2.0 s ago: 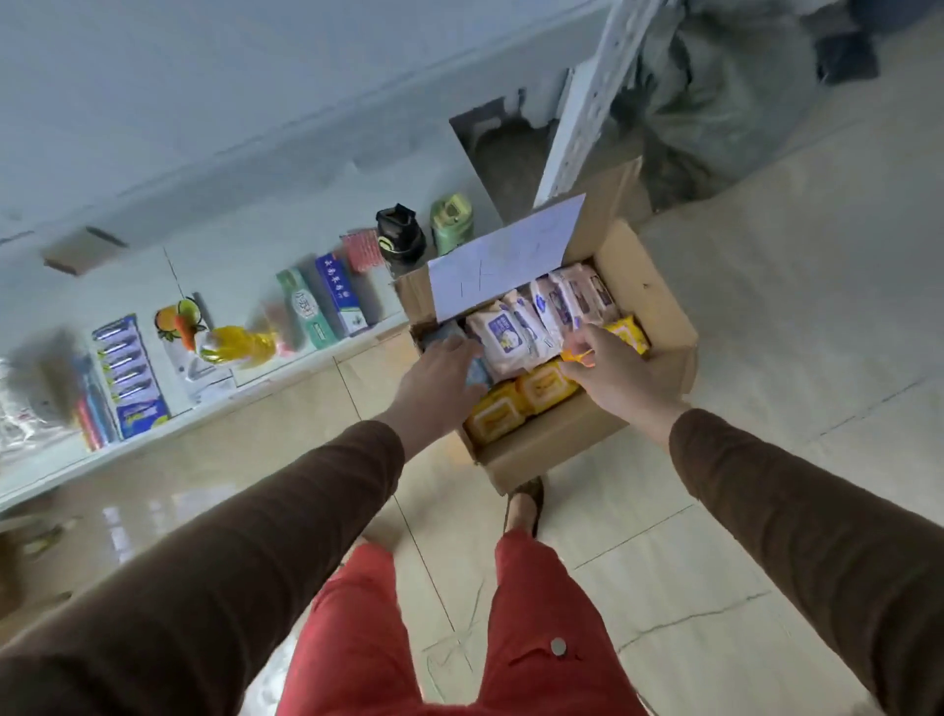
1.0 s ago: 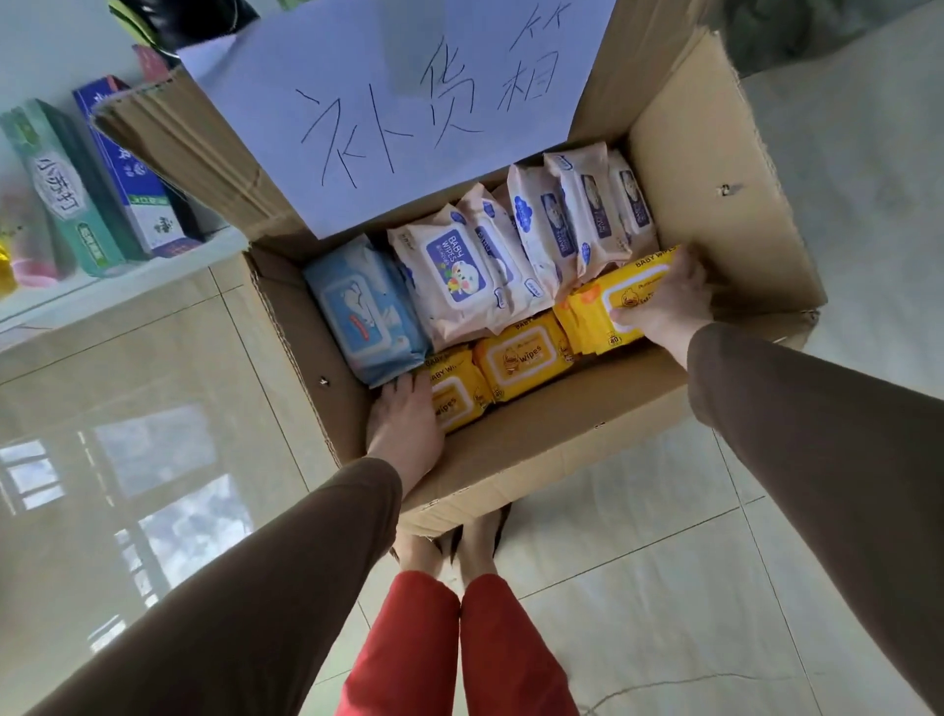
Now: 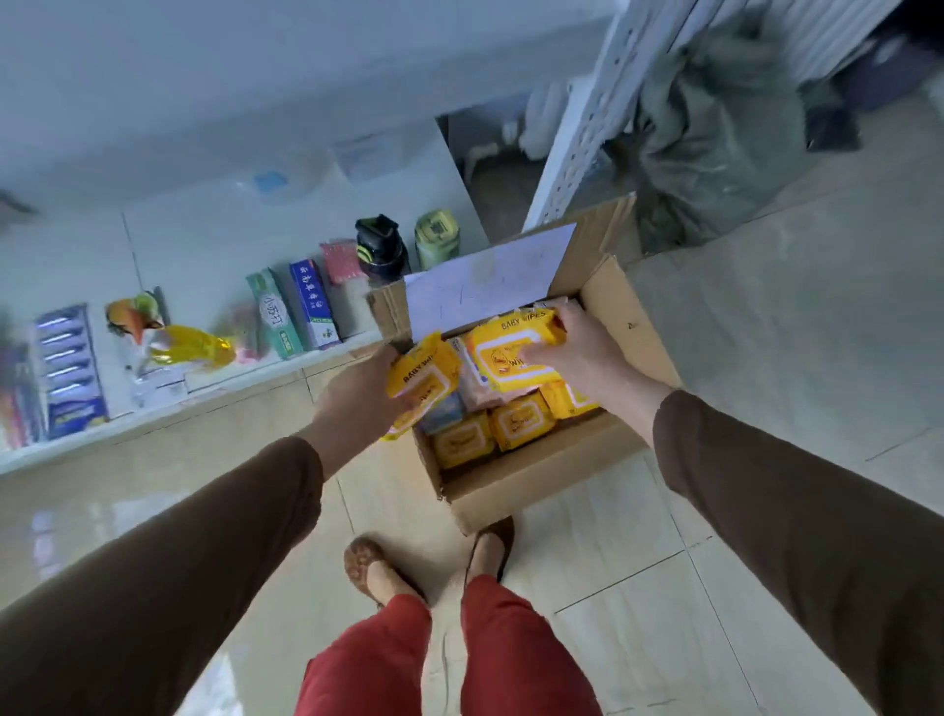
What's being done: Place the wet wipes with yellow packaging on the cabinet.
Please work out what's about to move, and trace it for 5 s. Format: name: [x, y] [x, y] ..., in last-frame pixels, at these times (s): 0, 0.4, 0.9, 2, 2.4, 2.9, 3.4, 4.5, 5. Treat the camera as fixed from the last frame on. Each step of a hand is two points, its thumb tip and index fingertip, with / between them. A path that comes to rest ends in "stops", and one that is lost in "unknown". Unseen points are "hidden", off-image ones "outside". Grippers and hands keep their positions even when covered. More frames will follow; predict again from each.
yellow wet wipes pack: [422, 382] outside outside outside outside outside stops
yellow wet wipes pack: [515, 350] outside outside outside outside outside stops
left hand: [420, 394]/[399, 366] outside outside outside outside outside outside [522, 431]/[521, 415] [517, 427]/[512, 406]
right hand: [516, 347]/[538, 304] outside outside outside outside outside outside [585, 400]/[597, 372] [579, 401]/[592, 364]

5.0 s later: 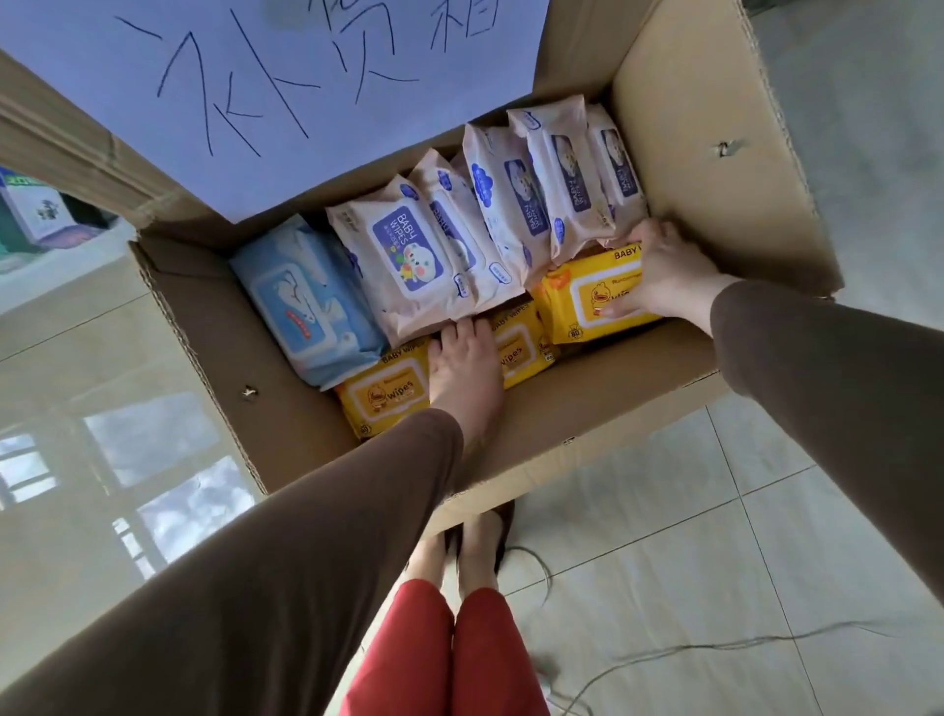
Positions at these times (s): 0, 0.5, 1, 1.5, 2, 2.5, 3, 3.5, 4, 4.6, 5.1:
yellow wet wipes pack: [504, 348] [500, 364] outside hidden hidden hidden hidden hidden hidden hidden hidden
yellow wet wipes pack: [602, 294] [604, 320] hidden hidden hidden hidden hidden hidden hidden hidden hidden
left hand: [489, 366]/[481, 328] [479, 381]/[480, 358] outside unknown
right hand: [601, 318]/[630, 245] [626, 327]/[624, 279] unknown

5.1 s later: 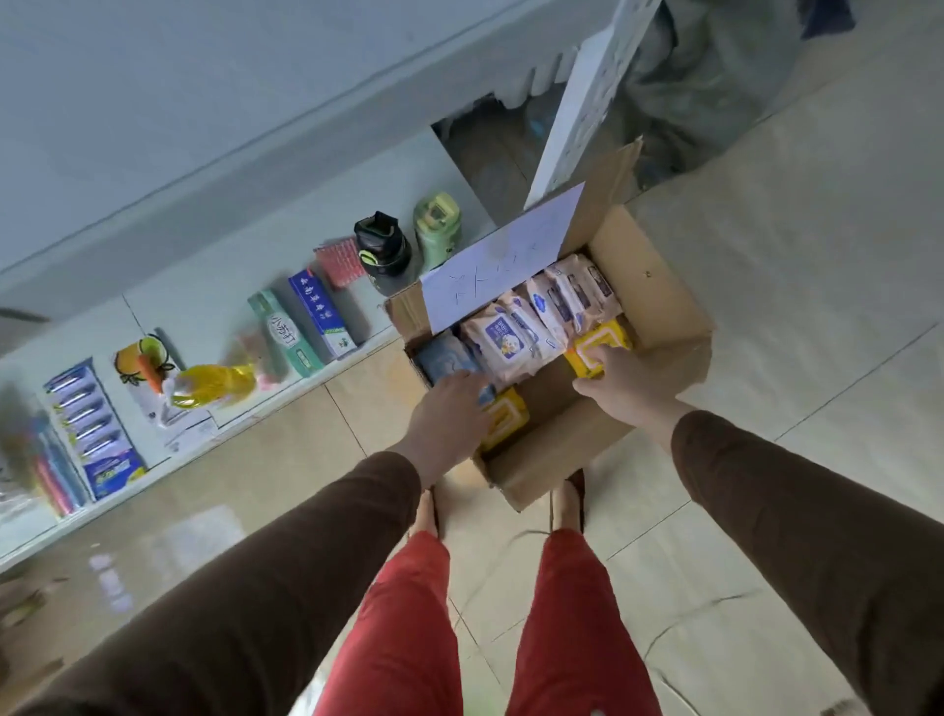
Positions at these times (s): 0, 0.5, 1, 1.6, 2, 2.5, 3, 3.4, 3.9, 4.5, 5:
yellow wet wipes pack: [503, 415] [503, 415] [513, 414] [520, 420] [498, 410] outside outside outside outside hidden outside
yellow wet wipes pack: [599, 347] [599, 347] [594, 348] [588, 359] [576, 342] [127, 287] outside outside outside stops
left hand: [487, 407]/[488, 376] [515, 432]/[502, 415] [507, 429]/[487, 398] [515, 435]/[506, 415] [498, 413]/[480, 400] outside outside outside outside outside outside
right hand: [575, 379]/[585, 350] [598, 364]/[608, 353] [587, 362]/[615, 331] [582, 365]/[589, 351] [580, 343]/[578, 327] [57, 307]/[123, 236] outside outside outside outside outside

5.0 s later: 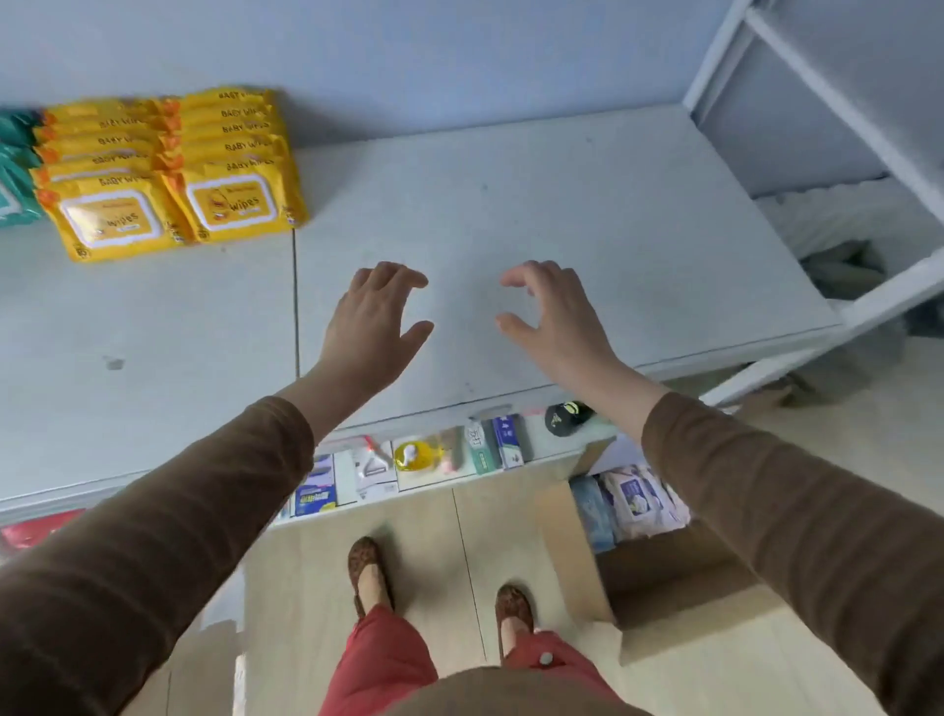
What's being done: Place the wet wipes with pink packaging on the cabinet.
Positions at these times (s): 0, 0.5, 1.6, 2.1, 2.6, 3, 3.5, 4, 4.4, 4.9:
pink wet wipes pack: [634, 499] [634, 499] [642, 510] [633, 511] [633, 536] [636, 547] [450, 405] [356, 194] [353, 124] [348, 135]
pink wet wipes pack: [704, 483] [704, 483] [704, 483] [705, 483] [706, 502] [747, 503] [570, 342] [494, 166] [468, 115] [446, 113]
left hand: [426, 326]/[420, 287] [622, 487]/[626, 452] [643, 516]/[644, 491] [631, 522]/[641, 471] [638, 532]/[632, 515] [655, 535]/[639, 520] [439, 418]/[422, 367] [353, 190]/[358, 169] [349, 114]/[352, 98] [336, 137]/[329, 102]
right hand: [506, 316]/[508, 287] [702, 465]/[699, 449] [710, 508]/[711, 501] [685, 490]/[711, 478] [698, 503]/[702, 494] [747, 505]/[736, 483] [586, 372]/[576, 336] [512, 181]/[516, 161] [485, 124]/[482, 109] [463, 118]/[483, 98]

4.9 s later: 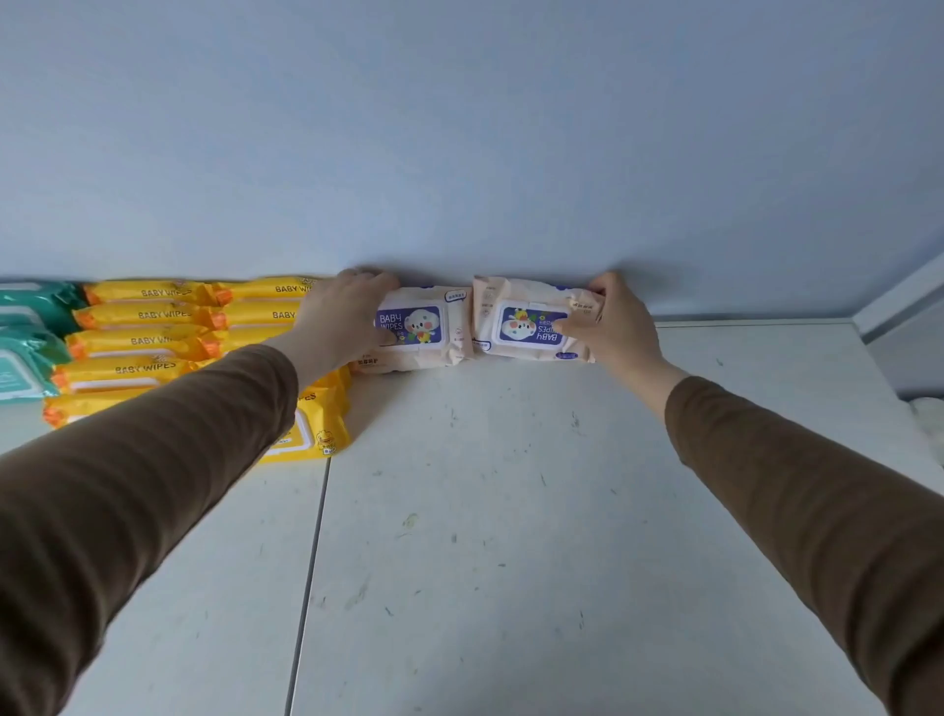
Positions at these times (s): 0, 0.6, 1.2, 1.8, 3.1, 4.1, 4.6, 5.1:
pink wet wipes pack: [411, 328] [414, 317] [416, 295] stops
pink wet wipes pack: [534, 320] [527, 316] [529, 291] stops
pink wet wipes pack: outside outside outside outside outside outside outside [412, 604]
pink wet wipes pack: outside outside outside outside outside outside outside [647, 592]
left hand: [395, 334]/[395, 292] [387, 318]/[388, 290] [453, 415]/[447, 378] outside outside outside outside [391, 580]/[382, 524]
right hand: [555, 326]/[584, 302] [545, 321]/[576, 301] [572, 437]/[593, 398] outside outside outside outside [681, 540]/[675, 506]

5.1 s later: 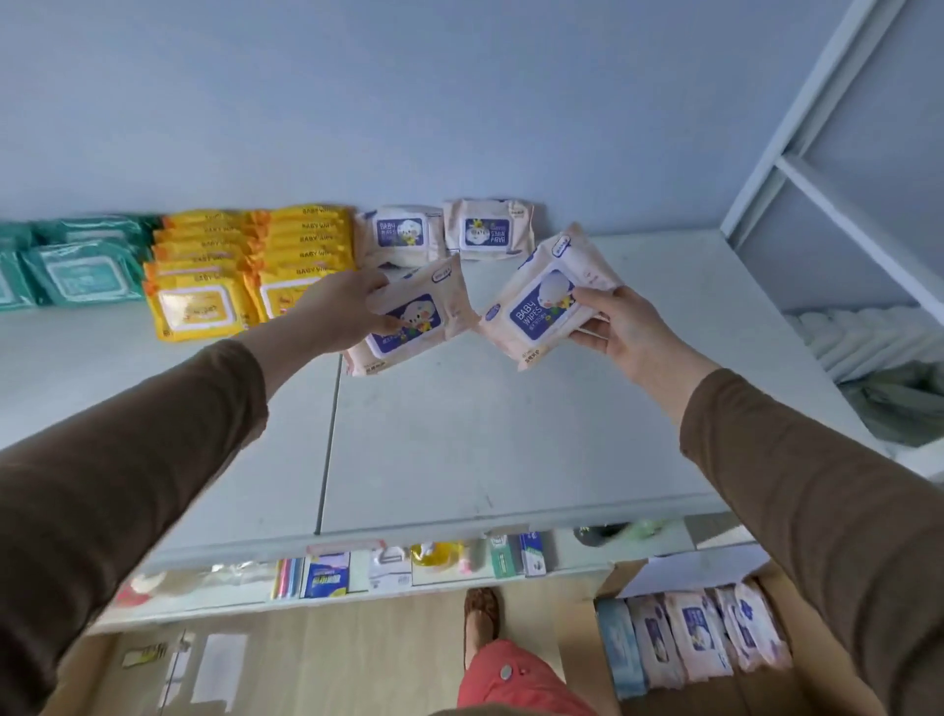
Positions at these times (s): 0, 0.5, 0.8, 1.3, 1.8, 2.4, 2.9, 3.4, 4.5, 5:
pink wet wipes pack: [411, 316] [417, 237] [412, 239] [416, 232] [415, 230] [405, 264] hidden hidden hidden hidden
pink wet wipes pack: [544, 298] [503, 224] [495, 234] [487, 226] [490, 224] [495, 257] hidden hidden hidden hidden
pink wet wipes pack: [656, 641] [656, 641] [656, 641] [656, 641] [656, 641] [656, 641] [656, 641] [656, 641] [672, 672] [718, 685]
pink wet wipes pack: [698, 633] [698, 633] [698, 633] [698, 633] [698, 633] [698, 633] [698, 633] [698, 633] [720, 631] [792, 665]
left hand: [398, 328]/[390, 304] [412, 248]/[405, 227] [400, 254]/[395, 219] [409, 257]/[401, 219] [416, 266]/[410, 222] [556, 433]/[558, 383] [751, 645]/[759, 600] [692, 649]/[690, 611] [672, 669]/[665, 641] [707, 665]/[708, 663]
right hand: [572, 296]/[572, 286] [518, 249]/[522, 241] [506, 262]/[535, 238] [489, 260]/[505, 213] [505, 276]/[518, 226] [621, 446]/[631, 407] [845, 653]/[841, 629] [772, 669]/[774, 654] [726, 647]/[727, 644] [807, 681]/[800, 666]

